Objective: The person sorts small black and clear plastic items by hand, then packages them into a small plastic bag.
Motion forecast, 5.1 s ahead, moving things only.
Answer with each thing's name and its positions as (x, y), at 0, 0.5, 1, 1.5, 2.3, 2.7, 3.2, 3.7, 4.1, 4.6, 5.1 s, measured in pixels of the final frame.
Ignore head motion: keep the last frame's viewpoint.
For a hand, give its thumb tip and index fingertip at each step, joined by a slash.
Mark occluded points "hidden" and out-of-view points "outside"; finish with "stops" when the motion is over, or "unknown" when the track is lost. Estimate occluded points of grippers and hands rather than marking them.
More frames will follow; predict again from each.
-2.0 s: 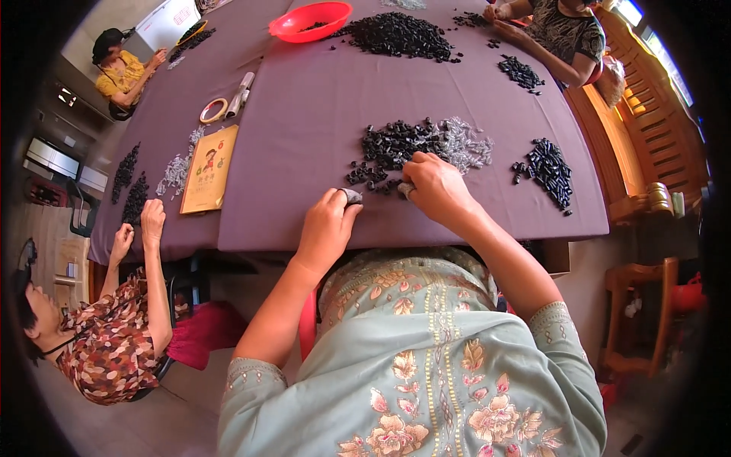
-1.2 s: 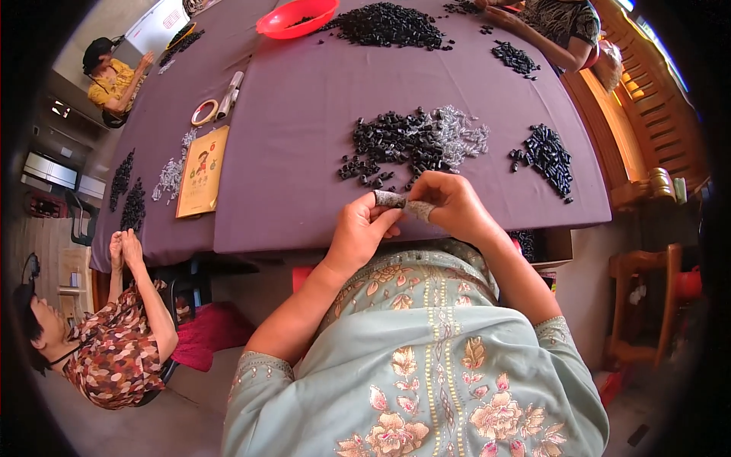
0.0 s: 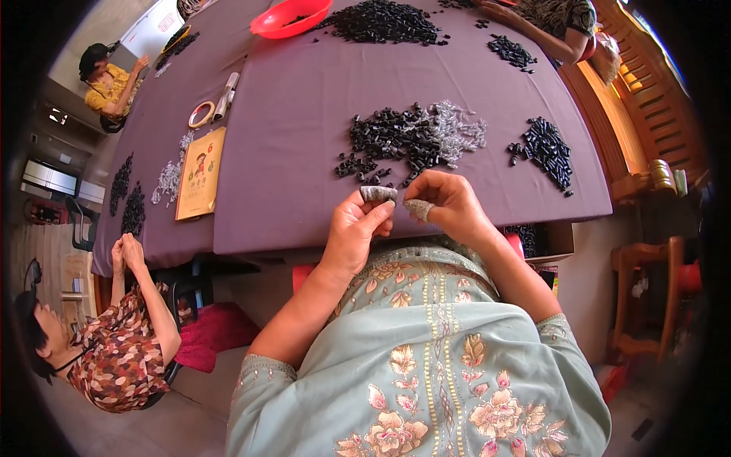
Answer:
small black plastic piece: (395, 201) (401, 214) (402, 208) (401, 218) (380, 201) (410, 192) (412, 190) (416, 192) stops
left hand: (388, 205)/(389, 199) (399, 220)/(402, 215) (390, 210)/(394, 204) (399, 222)/(403, 221) (376, 205)/(379, 203) unknown
right hand: (412, 209)/(408, 200) (411, 221)/(405, 215) (410, 215)/(409, 205) (412, 220)/(406, 211) (398, 191)/(392, 183) (422, 192)/(413, 182) (424, 194)/(415, 180) (431, 201)/(418, 188) (440, 200)/(428, 185) (434, 204)/(422, 191) (434, 204)/(424, 191)

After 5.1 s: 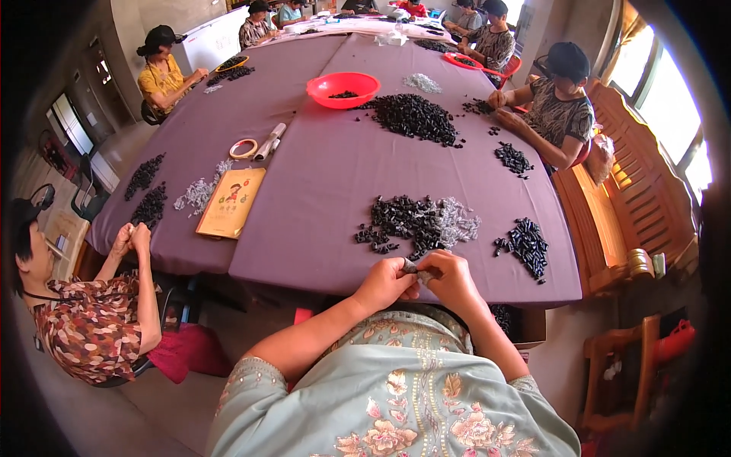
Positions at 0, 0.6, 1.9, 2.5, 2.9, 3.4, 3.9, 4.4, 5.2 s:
left hand: (418, 274)/(416, 276) (420, 271)/(420, 279) (407, 249)/(410, 251) (412, 254)/(412, 259) (410, 255)/(411, 262) (413, 261)/(413, 268) (412, 261)/(413, 268) (413, 261)/(412, 271) (410, 257)/(412, 264)
right hand: (428, 279)/(422, 267) (423, 289)/(416, 270) (416, 268)/(411, 247) (412, 271)/(418, 258) (411, 273)/(419, 261) (414, 276)/(418, 261) (416, 277)/(419, 263) (411, 277)/(420, 265) (411, 276)/(414, 261)

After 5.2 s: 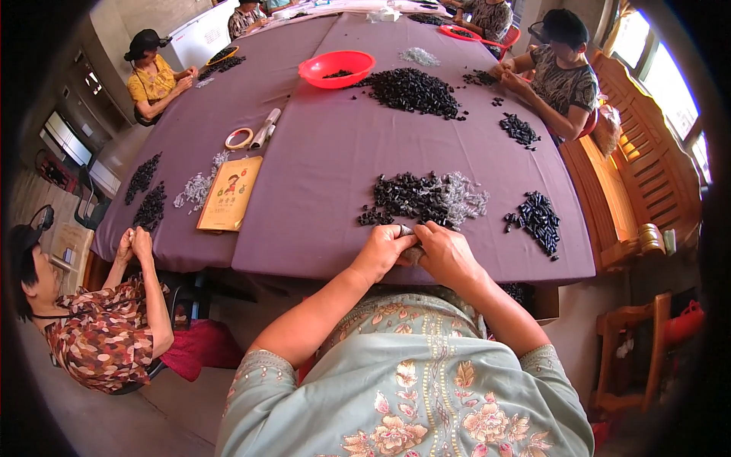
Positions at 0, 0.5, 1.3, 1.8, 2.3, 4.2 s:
right hand: (419, 255)/(421, 239) (415, 246)/(406, 218) (424, 242)/(414, 226) (418, 252)/(411, 227) (416, 251)/(412, 229) (424, 259)/(430, 245)

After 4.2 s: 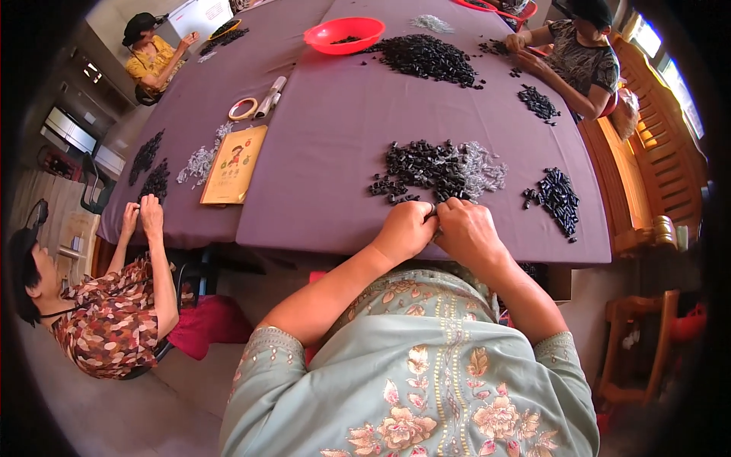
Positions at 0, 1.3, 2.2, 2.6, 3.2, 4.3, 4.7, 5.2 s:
right hand: (438, 235)/(445, 220) (436, 237)/(442, 222) (442, 238)/(434, 206) (448, 235)/(430, 208) (451, 223)/(446, 212) (446, 237)/(440, 221) (447, 239)/(440, 222) (449, 241)/(437, 220)

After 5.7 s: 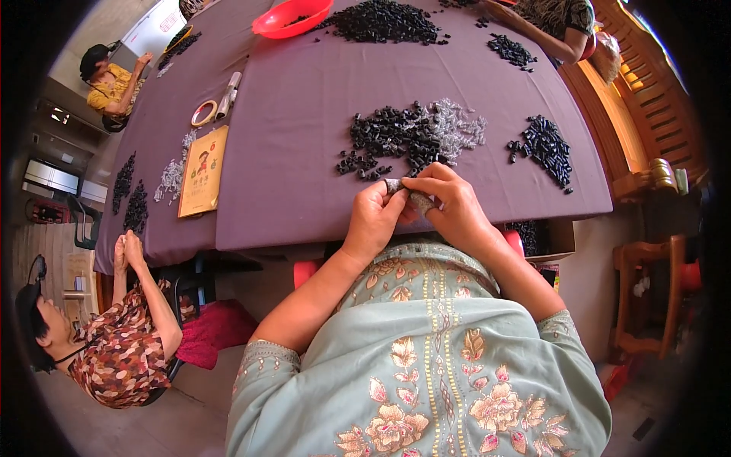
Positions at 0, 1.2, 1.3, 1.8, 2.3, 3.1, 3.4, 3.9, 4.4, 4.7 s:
pile of black plastic pieces: (545, 147) (545, 147) (545, 147) (545, 147) (545, 147) (545, 147) (545, 147) (551, 147) (561, 154) (566, 154)
left hand: (404, 189)/(412, 194) (399, 187)/(407, 191) (401, 186)/(409, 192) (397, 188)/(407, 192) (381, 187)/(394, 187) (326, 166)/(327, 161) (334, 169)/(332, 164) (330, 171)/(329, 165) (325, 169)/(326, 161) (324, 169)/(325, 162)
right hand: (429, 202)/(407, 181) (402, 207)/(399, 179) (402, 208)/(399, 178) (426, 202)/(416, 173) (494, 170)/(494, 147) (508, 155)/(507, 136) (512, 155)/(512, 136) (523, 140)/(530, 125) (547, 155)/(549, 138) (556, 161)/(563, 147)

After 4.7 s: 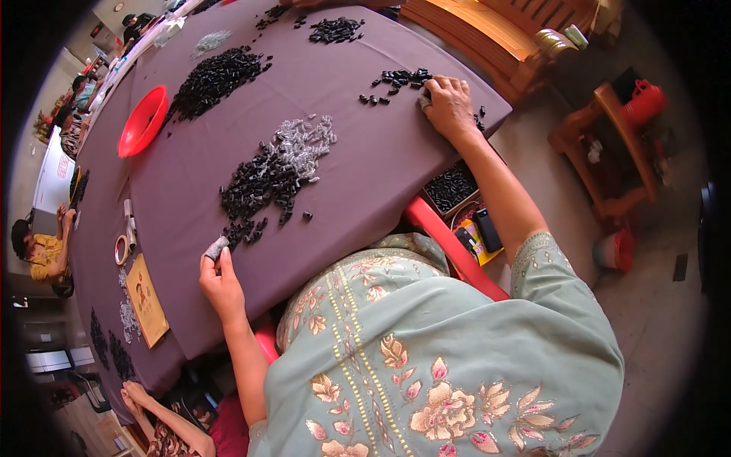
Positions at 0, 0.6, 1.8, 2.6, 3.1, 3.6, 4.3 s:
pile of black plastic pieces: (434, 89) (438, 88) (427, 85) (430, 86) (411, 79) (452, 92) (488, 107)
right hand: (427, 103)/(426, 86) (460, 101)/(467, 93) (500, 110)/(505, 105) (466, 93)/(484, 80) (405, 86)/(417, 65) (443, 95)/(451, 88) (479, 106)/(486, 100)

